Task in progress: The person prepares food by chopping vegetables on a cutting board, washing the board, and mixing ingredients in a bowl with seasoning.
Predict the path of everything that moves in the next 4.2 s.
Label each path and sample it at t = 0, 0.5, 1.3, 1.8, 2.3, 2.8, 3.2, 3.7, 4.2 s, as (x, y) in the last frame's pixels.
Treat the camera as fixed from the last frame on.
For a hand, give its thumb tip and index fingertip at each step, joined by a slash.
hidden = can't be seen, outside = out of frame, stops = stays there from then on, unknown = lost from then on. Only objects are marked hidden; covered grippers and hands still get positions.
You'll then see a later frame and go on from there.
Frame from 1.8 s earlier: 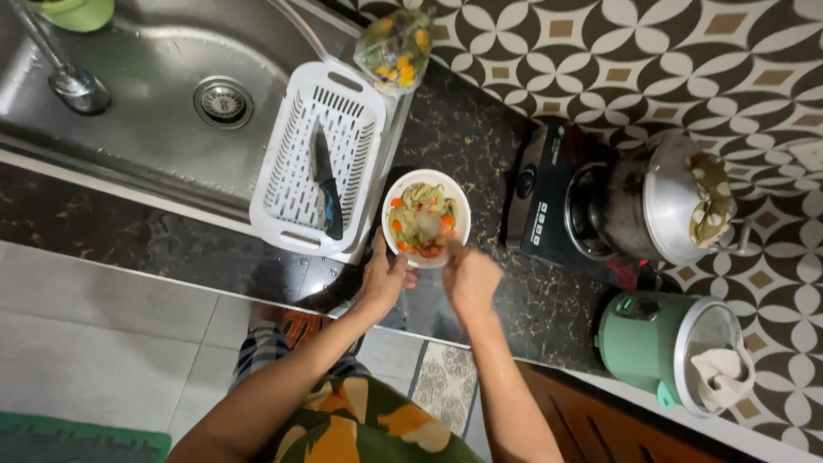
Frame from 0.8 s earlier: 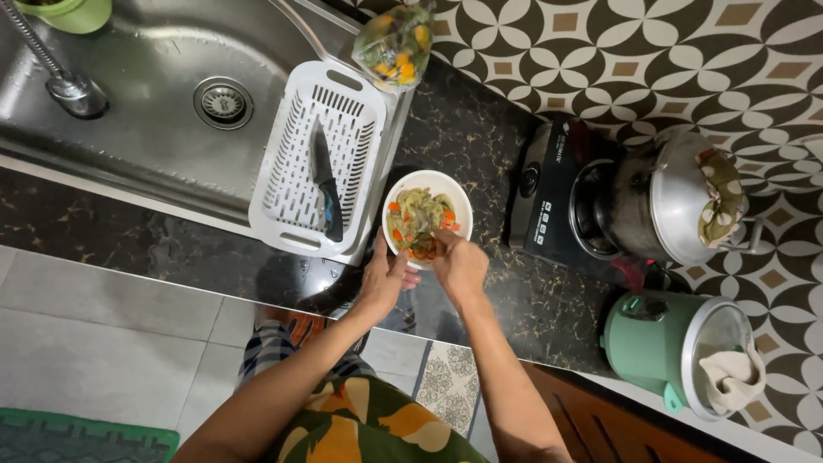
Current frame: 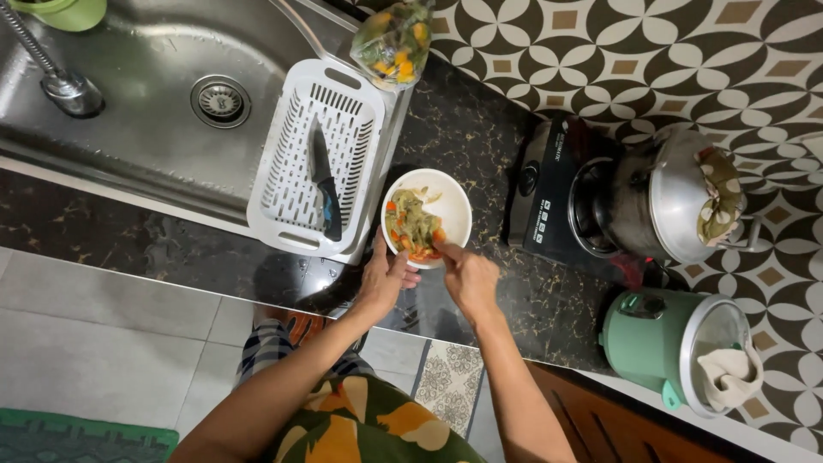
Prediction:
metal spoon: (433, 242) (446, 236) (464, 203) (449, 245) (460, 228) (460, 206) (440, 242) (426, 236) (430, 235)
right hand: (445, 256)/(437, 250) (460, 248)/(454, 245) (475, 223)/(470, 218) (492, 262)/(466, 253) (483, 241)/(469, 241) (474, 228)/(463, 218) (465, 261)/(451, 252) (447, 253)/(437, 246) (434, 255)/(425, 243)

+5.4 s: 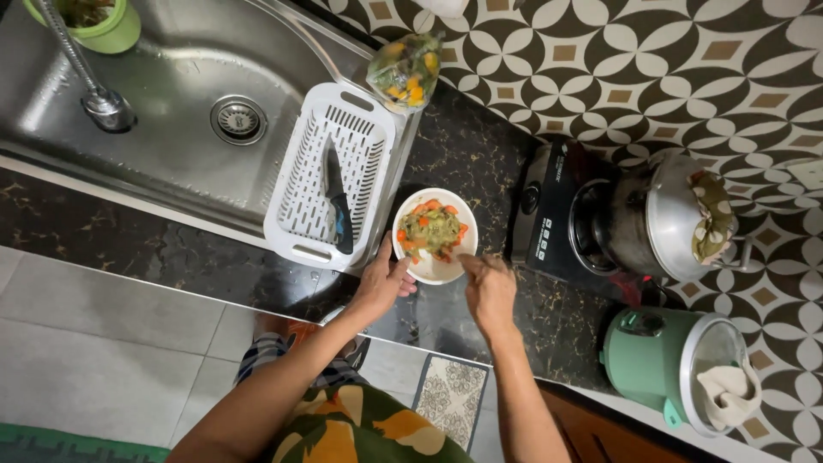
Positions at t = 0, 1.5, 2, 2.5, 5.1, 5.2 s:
left hand: (406, 259)/(388, 237) (72, 158)/(86, 141) unknown

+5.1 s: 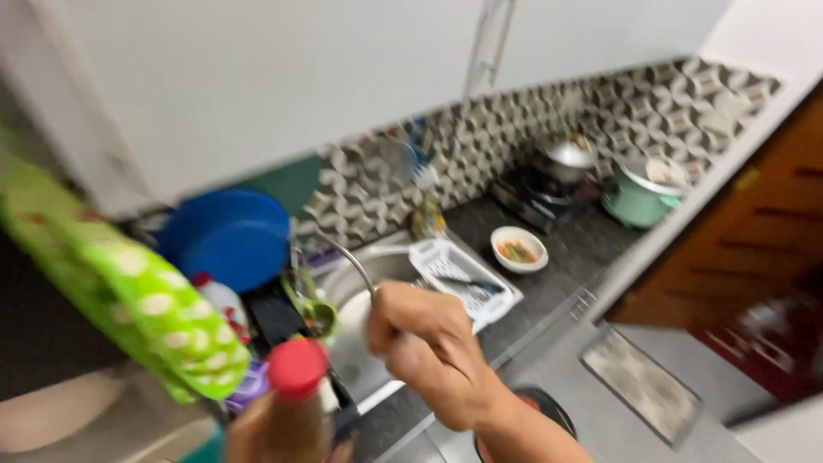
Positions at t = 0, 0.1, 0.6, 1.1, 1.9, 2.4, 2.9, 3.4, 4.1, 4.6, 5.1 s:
brown sauce bottle with red label: hidden (362, 421) (563, 363) (608, 342) (543, 260) (518, 248) stops
red bottle cap: hidden (414, 367) (619, 327) (657, 282) (590, 198) (599, 219) (611, 227) (616, 229) (618, 232) stops
right hand: (376, 330)/(391, 353) (429, 364)/(458, 372) (604, 324)/(633, 338) (663, 283)/(643, 282) (593, 203)/(587, 200) (598, 224)/(593, 219) (610, 231)/(603, 226) (612, 233)/(608, 225) (615, 236)/(612, 229) stops

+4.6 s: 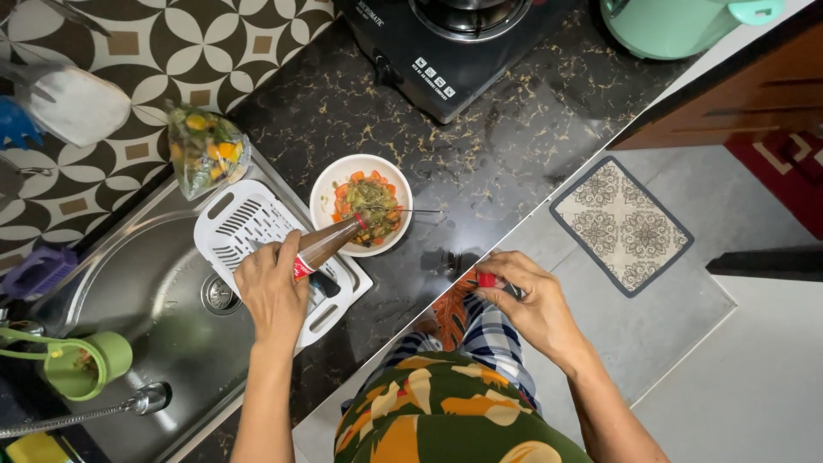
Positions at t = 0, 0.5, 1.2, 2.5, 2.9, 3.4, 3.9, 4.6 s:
brown sauce bottle with red label: (318, 247) (321, 247) (297, 243) outside outside outside outside outside
red bottle cap: (486, 279) (490, 282) (485, 291) outside outside outside outside outside
left hand: (301, 278)/(297, 240) (303, 276)/(299, 238) (284, 277)/(273, 242) outside outside outside outside outside
right hand: (474, 292)/(472, 270) (476, 293)/(474, 272) (471, 303)/(469, 280) outside outside outside outside unknown

